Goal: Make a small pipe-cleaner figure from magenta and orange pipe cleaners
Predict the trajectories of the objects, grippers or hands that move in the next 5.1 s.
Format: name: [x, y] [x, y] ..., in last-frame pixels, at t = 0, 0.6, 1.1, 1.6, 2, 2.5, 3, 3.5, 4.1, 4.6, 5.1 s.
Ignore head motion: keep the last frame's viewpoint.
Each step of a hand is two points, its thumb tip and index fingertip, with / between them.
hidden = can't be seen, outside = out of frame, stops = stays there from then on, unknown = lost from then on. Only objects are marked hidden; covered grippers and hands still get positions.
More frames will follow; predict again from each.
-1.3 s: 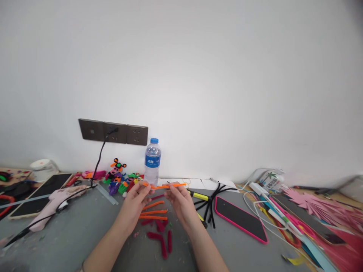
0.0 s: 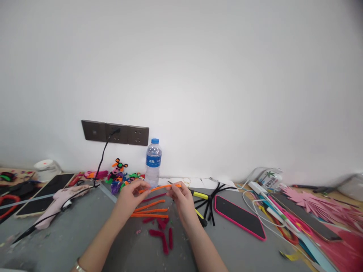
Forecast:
single orange pipe cleaner: [159, 188] [154, 184] [154, 193] [149, 195] [148, 199] [150, 206] hidden hidden hidden hidden hidden
bunch of orange pipe cleaners: [150, 212] [150, 212] [150, 212] [150, 212] [150, 212] [144, 212] [149, 208] [148, 209] [145, 209] [147, 206] [153, 197]
left hand: [151, 191]/[150, 190] [143, 180]/[141, 180] [142, 195]/[142, 191] [134, 193]/[132, 195] [131, 199]/[131, 199] [135, 218]/[139, 209] [134, 212]/[140, 211] [133, 212]/[139, 212] [137, 212]/[142, 209] [142, 210]/[144, 212] unknown
right hand: [173, 184]/[174, 189] [170, 188]/[169, 192] [172, 186]/[173, 192] [168, 191]/[170, 199] [167, 193]/[168, 199] [168, 201]/[166, 205] [167, 200]/[164, 201] [164, 209]/[158, 207] [165, 209]/[158, 210] [165, 201]/[159, 203] [167, 197]/[161, 199]

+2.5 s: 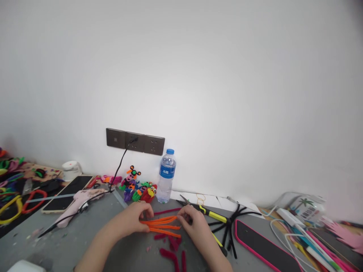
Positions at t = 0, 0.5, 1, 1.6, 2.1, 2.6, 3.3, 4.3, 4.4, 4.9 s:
bunch of orange pipe cleaners: [160, 226] [164, 222] [163, 222] [160, 222] [163, 219] [169, 210] [175, 214] [165, 221] stops
left hand: [146, 230]/[150, 221] [145, 223]/[151, 224] [145, 223]/[150, 224] [149, 224]/[154, 221] [154, 223]/[155, 226] unknown
right hand: [181, 217]/[179, 221] [180, 216]/[177, 216] [176, 225]/[170, 222] [177, 225]/[170, 226] [178, 216]/[172, 218] [180, 212]/[174, 213] [181, 218]/[175, 218] [192, 211]/[184, 205] [192, 212]/[186, 204] [195, 217]/[195, 203]

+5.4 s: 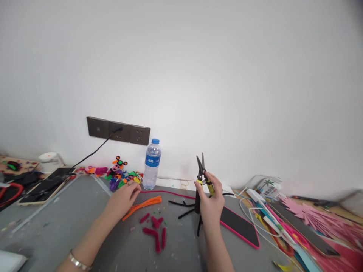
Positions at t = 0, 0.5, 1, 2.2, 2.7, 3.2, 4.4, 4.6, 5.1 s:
long magenta pipe cleaner: [164, 192] [161, 174] [155, 146] [168, 174] [171, 177] [181, 180] [173, 175] [173, 184] [183, 206]
yellow and black snips: [204, 181] [224, 189] [203, 184] [183, 192] [184, 193] [188, 195] stops
left hand: [138, 190]/[140, 194] [134, 179]/[135, 182] [125, 172]/[125, 172] [138, 181]/[140, 184] [140, 183]/[143, 186] [155, 196]/[156, 197] [163, 200]/[157, 206] [160, 196]/[154, 203] [151, 184]/[147, 193]
right hand: [199, 182]/[204, 173] [239, 191]/[226, 179] [198, 183]/[201, 172] [179, 194]/[177, 185] [175, 188]/[178, 183] [165, 186]/[162, 185] [160, 195]/[159, 194] [162, 192]/[162, 193] [154, 196]/[155, 199]

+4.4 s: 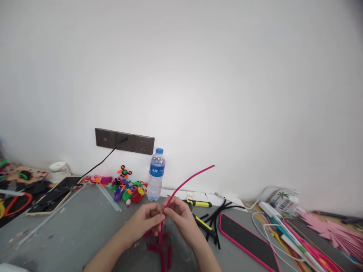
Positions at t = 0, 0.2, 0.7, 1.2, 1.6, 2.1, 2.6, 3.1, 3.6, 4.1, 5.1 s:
long magenta pipe cleaner: [179, 188] [178, 197] [190, 222] [189, 211] [178, 195] [168, 199] [166, 203] [167, 204] [177, 207] [182, 224] [163, 190]
left hand: [168, 213]/[162, 220] [166, 209]/[159, 217] [155, 196]/[152, 205] [157, 202]/[156, 199] [158, 205]/[158, 207] [167, 218]/[162, 224] [167, 220]/[162, 226] [167, 219]/[165, 227] [164, 205]/[154, 216] [161, 205]/[160, 206] [160, 206]/[157, 201]
right hand: [166, 207]/[164, 207] [167, 205]/[168, 205] [159, 209]/[160, 211] [165, 202]/[164, 206] [172, 197]/[170, 201] [164, 208]/[164, 214] [164, 208]/[164, 212] [164, 207]/[164, 210] [164, 205]/[166, 210] [162, 207]/[160, 211] [165, 202]/[166, 207]

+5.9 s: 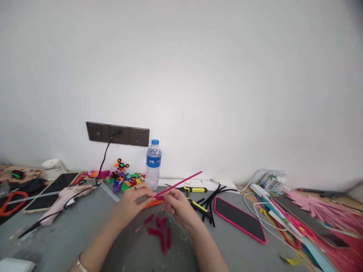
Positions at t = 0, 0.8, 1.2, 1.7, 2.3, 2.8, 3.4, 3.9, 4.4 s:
long magenta pipe cleaner: [172, 187] [174, 186] [168, 190] [164, 192] [165, 191] [166, 193] [163, 198] [167, 194] [167, 189]
left hand: [153, 196]/[156, 198] [155, 196]/[157, 202] [161, 203]/[161, 211] [163, 204]/[162, 211] [163, 204]/[161, 208] [159, 195]/[155, 201] [155, 189]/[152, 191] [156, 190]/[154, 191] [157, 195]/[155, 196]
right hand: [162, 195]/[165, 198] [169, 187]/[169, 191] [164, 191]/[168, 199] [160, 194]/[162, 202] [161, 194]/[161, 190] [162, 192]/[163, 194] [160, 195]/[158, 197] [160, 193]/[161, 194] [166, 188]/[163, 190]

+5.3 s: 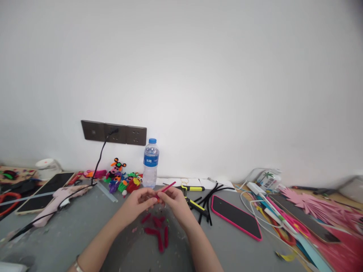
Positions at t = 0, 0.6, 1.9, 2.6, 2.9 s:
long magenta pipe cleaner: [163, 190] [160, 194] [162, 188] [171, 182] [170, 184]
left hand: [159, 198]/[159, 199] [160, 204]/[157, 209] [153, 192]/[154, 190] [149, 186]/[148, 180] [142, 180]/[140, 176]
right hand: [159, 192]/[157, 195] [159, 192]/[156, 198] [158, 190]/[158, 187] [163, 186]/[163, 191] [165, 186]/[164, 190]

